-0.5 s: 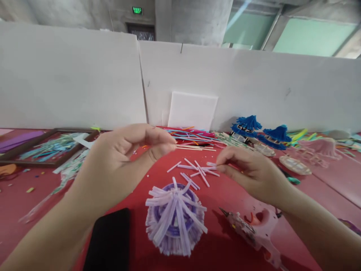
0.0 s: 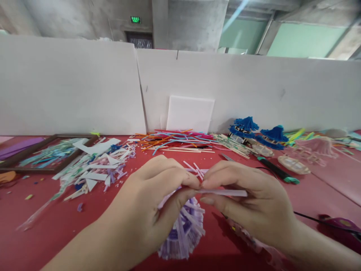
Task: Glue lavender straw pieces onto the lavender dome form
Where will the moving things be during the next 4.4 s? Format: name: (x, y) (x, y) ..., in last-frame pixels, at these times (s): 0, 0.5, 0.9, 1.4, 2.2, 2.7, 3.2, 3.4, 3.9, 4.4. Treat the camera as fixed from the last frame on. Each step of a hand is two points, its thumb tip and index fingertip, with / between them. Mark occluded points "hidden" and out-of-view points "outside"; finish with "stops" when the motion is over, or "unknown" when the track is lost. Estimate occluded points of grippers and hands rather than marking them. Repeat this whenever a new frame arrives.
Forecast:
lavender straw dome form: (182, 230) (182, 230) (182, 230) (182, 230) (178, 222) stops
lavender straw piece: (217, 192) (203, 198) (194, 202) (193, 205) (188, 215) (188, 215) (189, 216) (189, 217) (192, 221) (192, 221)
left hand: (189, 185)/(198, 195) (176, 192)/(183, 210) (169, 181)/(178, 195) (160, 189)/(168, 172) (171, 212)/(174, 183) (175, 223)/(176, 183) (172, 213)/(177, 184) (174, 214)/(178, 185) (170, 210)/(180, 187) (180, 210)/(181, 187)
right hand: (203, 195)/(204, 191) (204, 214)/(197, 230) (204, 203)/(208, 214) (227, 226)/(208, 226) (210, 235)/(196, 234) (209, 234)/(196, 235) (211, 229)/(195, 233) (211, 231)/(195, 234) (211, 233)/(201, 241) (209, 228)/(197, 237)

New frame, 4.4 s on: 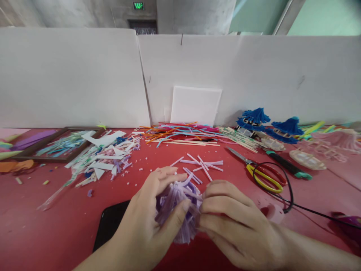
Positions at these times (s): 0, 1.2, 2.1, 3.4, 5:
left hand: (180, 198)/(182, 176) (177, 199)/(181, 178) (175, 200)/(173, 174) (174, 218)/(178, 191) (156, 216)/(151, 180)
right hand: (208, 215)/(196, 222) (209, 225)/(196, 226) (219, 224)/(216, 221) (188, 218)/(176, 191) (231, 169)/(246, 188)

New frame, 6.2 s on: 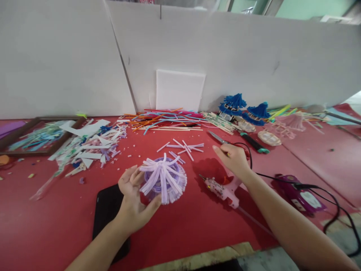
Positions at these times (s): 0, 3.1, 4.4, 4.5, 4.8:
lavender straw dome form: (164, 180) (159, 168) (161, 178) stops
pink hot glue gun: (222, 190) (214, 171) hidden hidden (213, 184)
left hand: (157, 193)/(139, 171) (156, 172)/(154, 158) (156, 181)/(153, 165) stops
right hand: (214, 148)/(224, 158) (203, 170)/(200, 162) unknown

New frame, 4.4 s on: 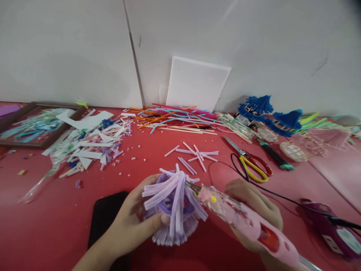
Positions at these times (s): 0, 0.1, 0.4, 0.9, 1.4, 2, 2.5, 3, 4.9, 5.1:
lavender straw dome form: (175, 206) (175, 206) (173, 203) (171, 198) (169, 195) (168, 191) (165, 189) (163, 185) (172, 208) (172, 208)
pink hot glue gun: hidden hidden (247, 225) (243, 222) (242, 222) (240, 221) (239, 222) hidden (248, 214) (248, 214)
lavender straw piece: hidden hidden hidden hidden hidden hidden hidden hidden (235, 172) (235, 234)
left hand: (170, 211)/(162, 178) (170, 212)/(162, 178) (168, 210)/(160, 177) (168, 205)/(158, 174) (166, 203)/(157, 173) (170, 205)/(160, 172) (168, 203)/(156, 171) (161, 196)/(149, 170) unknown

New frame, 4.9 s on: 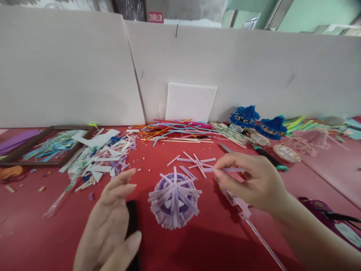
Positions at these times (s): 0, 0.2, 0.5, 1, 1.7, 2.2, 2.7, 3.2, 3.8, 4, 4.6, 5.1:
lavender straw piece: (224, 170) (219, 208) (231, 203) (228, 219) (214, 231) (191, 203) (188, 205) (188, 201) (188, 202) (189, 202) (190, 205) hidden
right hand: (218, 171)/(217, 177) (214, 205)/(215, 217) (215, 203)/(217, 211) (211, 242)/(215, 232) (232, 228)/(221, 239) (203, 214)/(202, 218) (200, 216)/(203, 225) (197, 219)/(204, 227) (195, 216)/(198, 225) (196, 217)/(199, 225) (196, 217)/(200, 227) (193, 217)/(194, 222)

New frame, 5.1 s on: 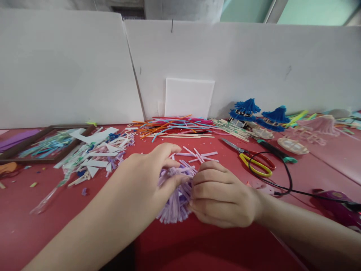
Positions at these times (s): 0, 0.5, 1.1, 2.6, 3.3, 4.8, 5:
lavender straw dome form: (175, 194) (176, 195) (175, 195) (176, 193) (173, 186) (170, 205) (169, 201)
pink hot glue gun: (246, 198) (246, 198) (246, 198) (246, 198) (246, 198) hidden (250, 179)
left hand: (182, 172)/(180, 153) (181, 168)/(179, 155) (178, 169)/(178, 160) (176, 174)/(178, 166) (179, 167)/(178, 157) (171, 187)/(184, 168) (172, 190)/(183, 170)
right hand: (191, 204)/(193, 208) (192, 214)/(192, 207) (191, 209)/(192, 208) (194, 205)/(193, 202) (233, 155)/(228, 151) unknown

